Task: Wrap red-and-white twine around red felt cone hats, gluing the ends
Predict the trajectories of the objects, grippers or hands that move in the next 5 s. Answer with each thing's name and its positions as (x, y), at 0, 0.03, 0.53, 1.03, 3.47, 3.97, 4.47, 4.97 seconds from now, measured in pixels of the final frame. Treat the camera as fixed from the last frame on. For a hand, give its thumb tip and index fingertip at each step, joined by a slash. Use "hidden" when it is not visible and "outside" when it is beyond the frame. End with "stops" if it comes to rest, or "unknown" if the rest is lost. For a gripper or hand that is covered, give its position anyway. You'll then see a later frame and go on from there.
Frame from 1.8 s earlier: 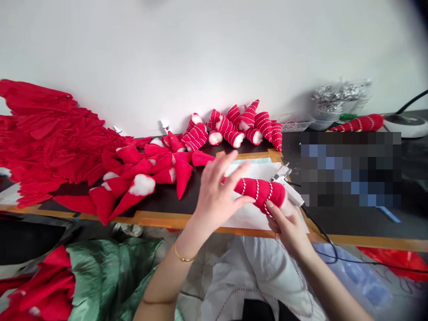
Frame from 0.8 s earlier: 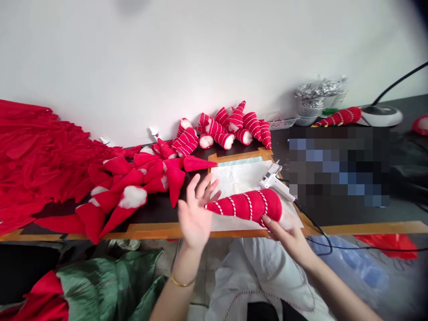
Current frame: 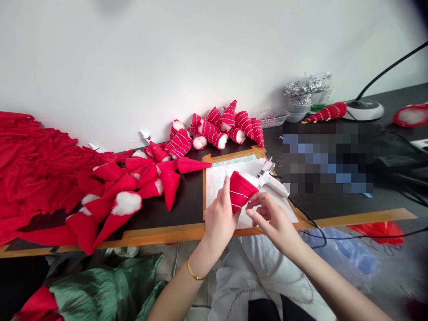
red felt cone hat: (241, 192) (241, 192) (242, 194) (239, 196) (224, 243) (228, 238) (229, 232) (235, 225)
red-and-white twine: (263, 289) (263, 289) (262, 288) (264, 288) hidden hidden hidden (241, 292)
left hand: (239, 206)/(227, 177) (239, 206)/(228, 177) (237, 207)/(228, 178) (250, 209)/(233, 184) (203, 209)/(212, 206) (215, 220)/(217, 201) (229, 230)/(220, 200) (176, 207)/(215, 196)
right hand: (246, 211)/(249, 204) (245, 210)/(248, 204) (248, 206)/(246, 213) (250, 205)/(252, 217) unknown

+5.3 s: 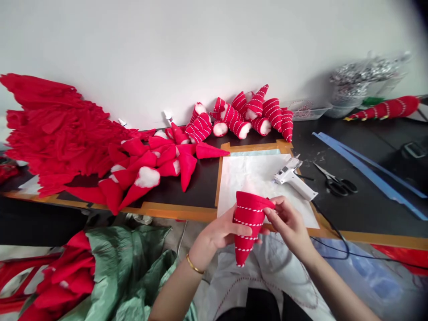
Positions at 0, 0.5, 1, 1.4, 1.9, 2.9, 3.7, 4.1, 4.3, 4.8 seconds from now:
red felt cone hat: (249, 221) (247, 213) (247, 211) (249, 204) (251, 204) (254, 205) (259, 223) (257, 221) (253, 206) (252, 202)
left hand: (252, 231)/(259, 205) (246, 199)/(246, 196) (249, 204)/(244, 189) (261, 222)/(240, 186) (263, 225)/(248, 191) (254, 208)/(251, 198) (270, 238)/(257, 204) (272, 239)/(266, 215) (266, 227)/(255, 197) (257, 214)/(254, 205)
right hand: (267, 206)/(270, 208) (252, 221)/(250, 214) (251, 220)/(253, 223) (261, 217)/(261, 223) (255, 217)/(256, 227) (269, 212)/(266, 220) (245, 190)/(249, 196) (247, 200)/(246, 205) (258, 208)/(252, 208) (267, 213)/(263, 215)

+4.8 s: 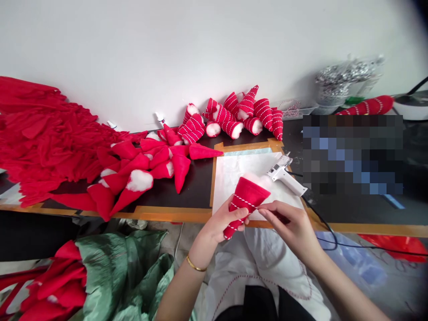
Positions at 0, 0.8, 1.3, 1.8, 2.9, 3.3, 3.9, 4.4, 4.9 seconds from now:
red felt cone hat: (245, 201) (254, 212) (245, 210) (254, 203) (250, 210) (248, 209) (242, 215) stops
red-and-white twine: (254, 276) (268, 276) (268, 276) (268, 276) (271, 275) (269, 274) (269, 272) (266, 268) (263, 266)
left hand: (250, 212)/(248, 203) (241, 207)/(257, 204) (241, 202)/(254, 208) (238, 199)/(231, 183) (253, 189)/(251, 191) (248, 188)/(244, 195) (247, 187)/(253, 188) (241, 188)/(238, 196) (239, 188)/(241, 187)
right hand: (260, 211)/(257, 213) (266, 202)/(269, 207) (267, 200)/(264, 187) (261, 200)/(263, 204) (258, 194)/(258, 201) (257, 193)/(258, 192) (249, 198)/(252, 200) (256, 200)/(259, 203) (249, 200)/(253, 203)

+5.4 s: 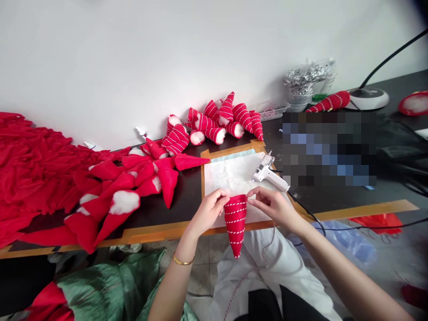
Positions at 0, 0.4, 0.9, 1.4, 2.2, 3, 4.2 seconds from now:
red felt cone hat: (235, 219) (232, 221) (230, 224) (230, 226) (243, 201) (239, 191) (239, 197)
red-and-white twine: (257, 268) (253, 262) (253, 263) (247, 266) (247, 270) (250, 261) (248, 264)
left hand: (229, 197)/(228, 205) (224, 194)/(225, 197) (234, 203)/(235, 203) (236, 203)/(239, 207) (216, 199)/(215, 198) (229, 188)/(226, 179) (241, 196)/(234, 186)
right hand: (246, 200)/(245, 199) (242, 203)/(245, 206) (242, 203)/(240, 202) (240, 203)/(240, 207) (253, 196)/(256, 199) (251, 194)/(255, 199) (250, 197)/(254, 202)

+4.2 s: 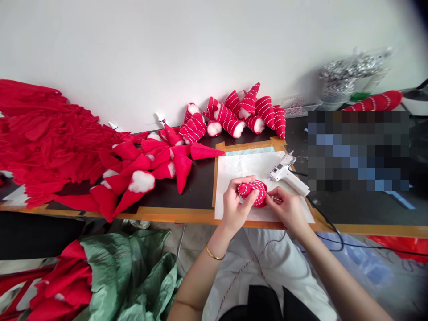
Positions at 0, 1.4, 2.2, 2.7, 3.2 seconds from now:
red felt cone hat: (253, 193) (268, 197) (271, 201) (274, 204) (250, 196)
red-and-white twine: (254, 259) (257, 254) (251, 256) (269, 200) (256, 256)
left hand: (258, 192)/(250, 181) (287, 212)/(290, 193) (277, 216)/(277, 204) (280, 226)/(281, 212) (234, 190)/(238, 189)

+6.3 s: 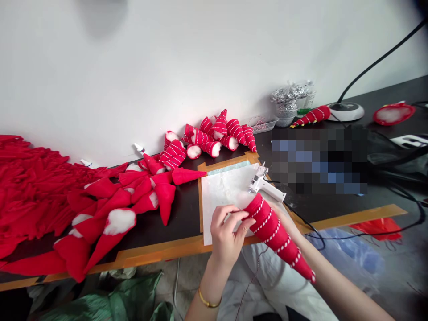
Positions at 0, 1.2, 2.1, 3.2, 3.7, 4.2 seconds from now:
red felt cone hat: (274, 232) (249, 238) (250, 240) (249, 238) (250, 231) (249, 231)
red-and-white twine: hidden (247, 287) (257, 277) (257, 276) (314, 206) (344, 223)

